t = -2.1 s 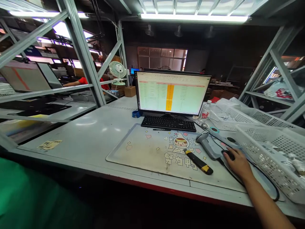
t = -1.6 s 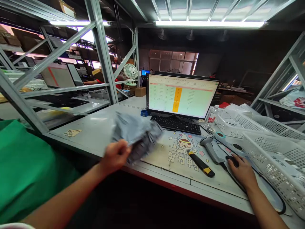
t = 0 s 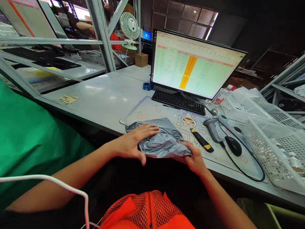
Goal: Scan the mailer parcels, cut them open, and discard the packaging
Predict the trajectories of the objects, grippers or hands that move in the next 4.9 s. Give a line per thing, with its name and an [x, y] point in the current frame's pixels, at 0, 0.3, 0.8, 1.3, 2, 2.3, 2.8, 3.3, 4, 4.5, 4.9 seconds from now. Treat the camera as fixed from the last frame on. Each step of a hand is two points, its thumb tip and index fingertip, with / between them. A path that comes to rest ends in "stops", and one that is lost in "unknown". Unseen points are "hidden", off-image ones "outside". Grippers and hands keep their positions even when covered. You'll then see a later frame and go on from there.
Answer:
grey plastic mailer bag: [160, 140] [171, 121] [166, 133] [167, 133] [169, 134] [160, 130] [155, 125] [153, 124] [152, 123] [155, 127] [153, 128]
grey barcode scanner: [213, 129] [213, 129] [213, 129] [212, 125] [211, 122] [205, 118] [207, 124] [209, 124] stops
black and yellow utility knife: [203, 141] [203, 141] [203, 141] [203, 141] [203, 141] [203, 141] [203, 141] [203, 141] [197, 136] [195, 134] [200, 137]
left hand: [151, 157]/[160, 132] [158, 110]/[158, 104] [159, 116]/[156, 103] [159, 117]/[162, 107] [167, 130]/[166, 105] [153, 120]/[149, 105] [144, 114]/[138, 106] [144, 114]/[138, 106] [141, 111]/[134, 102] [145, 140]/[161, 138] [157, 125]/[160, 120]
right hand: [184, 154]/[177, 145] [194, 111]/[194, 109] [161, 137]/[163, 121] [211, 129]/[220, 127] [214, 137]/[207, 133] [203, 125]/[206, 127] [206, 119]/[211, 119] [194, 111]/[193, 109] [198, 139]/[198, 132] [187, 114]/[191, 111] [193, 125]/[193, 124]

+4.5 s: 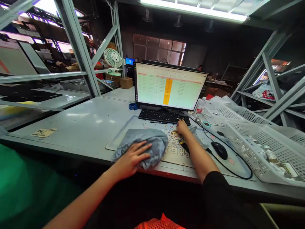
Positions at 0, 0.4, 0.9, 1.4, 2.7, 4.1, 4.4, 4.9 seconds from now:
grey plastic mailer bag: [143, 148] [140, 149] [143, 151] [144, 151] [143, 157] [171, 204] hidden hidden
black and yellow utility knife: [184, 146] [189, 148] [172, 135] [182, 139] [192, 151] stops
white and yellow inner packet: hidden hidden hidden hidden [144, 141] [137, 131] [146, 133] [149, 144]
left hand: [134, 164]/[150, 157] [144, 146]/[147, 139] [155, 159]/[156, 152] [152, 160]/[154, 157] [138, 118]/[137, 119] [131, 128]/[126, 121] [135, 128]/[131, 123] [142, 126]/[137, 123]
right hand: [173, 128]/[176, 124] [181, 138]/[181, 136] [170, 138]/[166, 134] [181, 140]/[179, 137] [155, 177]/[162, 182] [200, 212]/[197, 202] unknown

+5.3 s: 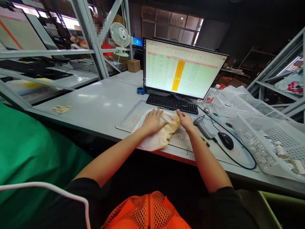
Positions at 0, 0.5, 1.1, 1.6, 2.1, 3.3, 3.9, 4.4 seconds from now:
grey barcode scanner: [204, 127] [204, 127] [201, 118] [195, 114] hidden [205, 125] stops
white and yellow inner packet: [158, 130] [157, 134] [156, 134] [155, 135] stops
left hand: [166, 122]/[162, 110] [167, 143]/[167, 129] [168, 144]/[168, 130] [169, 144]/[168, 130] [167, 142]/[166, 129] [166, 141]/[166, 129] [165, 141]/[166, 130] [162, 136]/[164, 129]
right hand: [176, 113]/[176, 118] [182, 113]/[182, 115] [200, 126]/[202, 127] [196, 122]/[198, 123] unknown

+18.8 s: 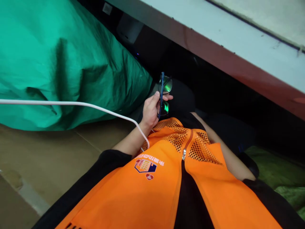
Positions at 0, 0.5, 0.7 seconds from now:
dark-framed eyeglasses: [164, 95] [215, 76] hidden
left hand: [159, 89]/[167, 100] [232, 51]/[215, 88] unknown

